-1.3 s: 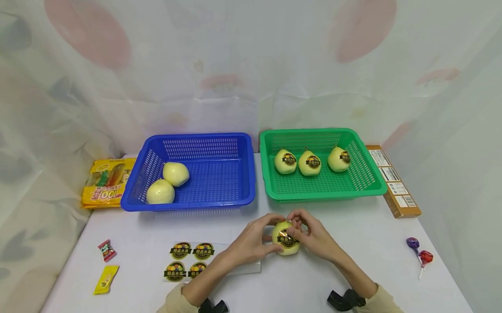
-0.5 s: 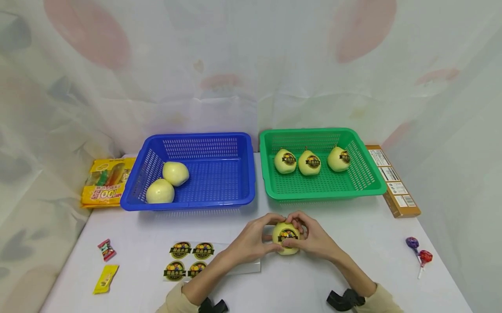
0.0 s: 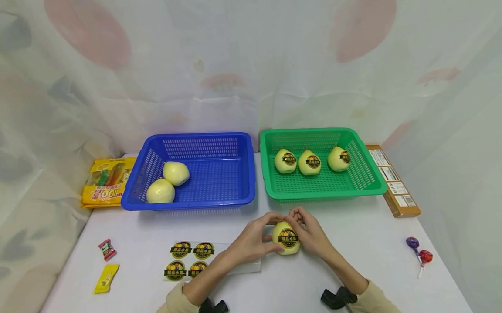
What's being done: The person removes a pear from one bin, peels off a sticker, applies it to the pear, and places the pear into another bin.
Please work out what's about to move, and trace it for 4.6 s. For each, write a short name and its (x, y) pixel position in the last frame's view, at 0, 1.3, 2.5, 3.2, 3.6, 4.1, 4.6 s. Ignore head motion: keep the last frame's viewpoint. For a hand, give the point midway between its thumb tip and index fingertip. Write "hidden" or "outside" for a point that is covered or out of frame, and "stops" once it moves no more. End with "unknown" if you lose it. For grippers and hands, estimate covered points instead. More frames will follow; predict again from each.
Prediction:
yellow pear: (286, 238) (286, 236) (294, 178) (285, 184) stops
left hand: (279, 234) (276, 231) (277, 202) (277, 203) (262, 210) (190, 207) (180, 206)
right hand: (282, 221) (281, 241) (281, 176) (276, 185) (281, 179) (255, 167) (198, 163)

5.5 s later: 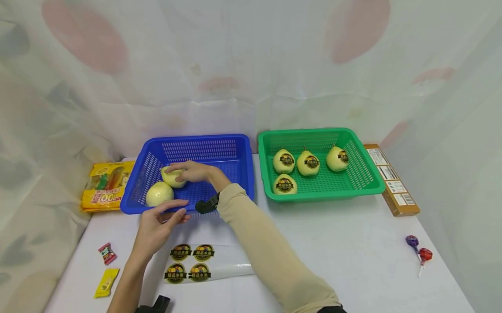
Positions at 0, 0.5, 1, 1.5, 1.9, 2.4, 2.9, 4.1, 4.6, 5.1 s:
yellow pear: (173, 177) (181, 180) (186, 185) (188, 186) (202, 161) (287, 221) (300, 233) stops
white sticker backing sheet: (213, 263) (213, 263) (213, 263) (213, 263) (213, 263) (213, 263) (213, 263) (213, 270) (219, 262) (217, 248)
round black and gold sticker: (203, 252) (203, 252) (203, 252) (203, 252) (203, 252) (203, 252) (203, 252) (204, 260) (209, 248) (211, 243)
left hand: (179, 208) (179, 208) (179, 209) (180, 209) (180, 208) (179, 209) (179, 209) (195, 255) (193, 246) (193, 240)
right hand: (163, 176) (169, 183) (174, 184) (175, 186) (193, 161) (279, 220) (290, 233) (205, 255) (206, 247) (208, 241)

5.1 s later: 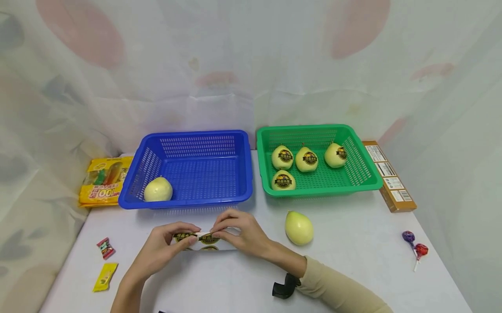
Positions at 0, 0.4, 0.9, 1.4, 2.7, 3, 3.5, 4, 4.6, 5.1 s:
round black and gold sticker: (209, 238) (222, 227) (279, 228) (302, 228) (297, 232) stops
left hand: (191, 235) (186, 233) (184, 231) (241, 236) (286, 231) stops
right hand: (206, 236) (215, 232) (277, 226) (300, 227) (295, 230) (292, 232) (289, 232) (288, 221) (287, 219) (293, 228)

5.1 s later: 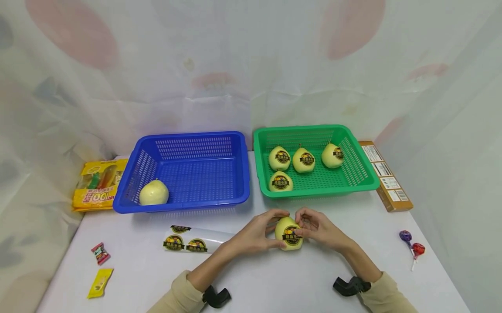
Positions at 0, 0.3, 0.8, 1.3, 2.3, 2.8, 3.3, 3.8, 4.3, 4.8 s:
yellow pear: (289, 234) (289, 235) (289, 234) (289, 234) (287, 234) (268, 264) (278, 247) (316, 180) (309, 169) (308, 177)
round black and gold sticker: (292, 236) (292, 237) (291, 236) (292, 236) (290, 235) (282, 248) (274, 263) (312, 181) (304, 172) (305, 178)
left hand: (282, 231) (283, 231) (282, 230) (281, 232) (271, 217) (268, 199) (267, 198) (268, 199) (269, 200) (276, 196)
right hand: (291, 229) (288, 229) (283, 226) (285, 225) (279, 243) (270, 250) (267, 241) (309, 178) (297, 168) (296, 179)

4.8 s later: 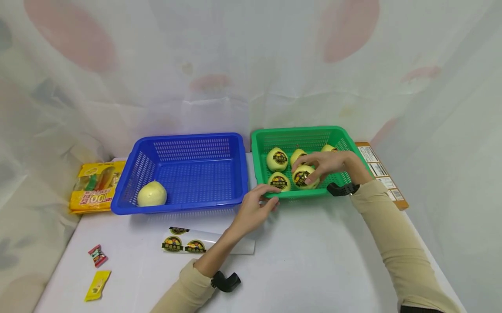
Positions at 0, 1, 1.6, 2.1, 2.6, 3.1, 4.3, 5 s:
yellow pear: (151, 195) (151, 195) (151, 195) (151, 195) (151, 195) (151, 195) (153, 197) (166, 196)
left hand: (274, 196) (274, 196) (274, 196) (274, 200) (219, 207) (185, 207) stops
right hand: (293, 179) (293, 180) (293, 178) (300, 175) (276, 170) (204, 173) (144, 193) (155, 197)

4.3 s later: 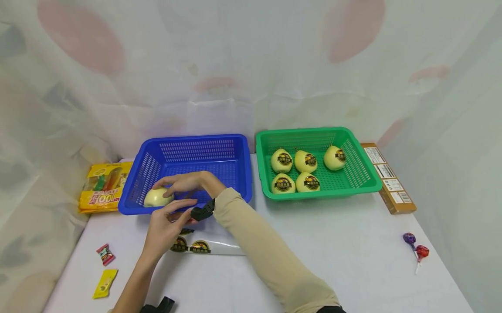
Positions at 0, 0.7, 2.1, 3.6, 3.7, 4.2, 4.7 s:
yellow pear: (158, 197) (171, 196) (189, 191) (280, 242) (271, 242) stops
left hand: (187, 209) (187, 208) (188, 208) (185, 218) (183, 224) (184, 245) (185, 251)
right hand: (150, 194) (161, 198) (176, 193) (278, 247) (274, 246) (201, 261) (194, 246)

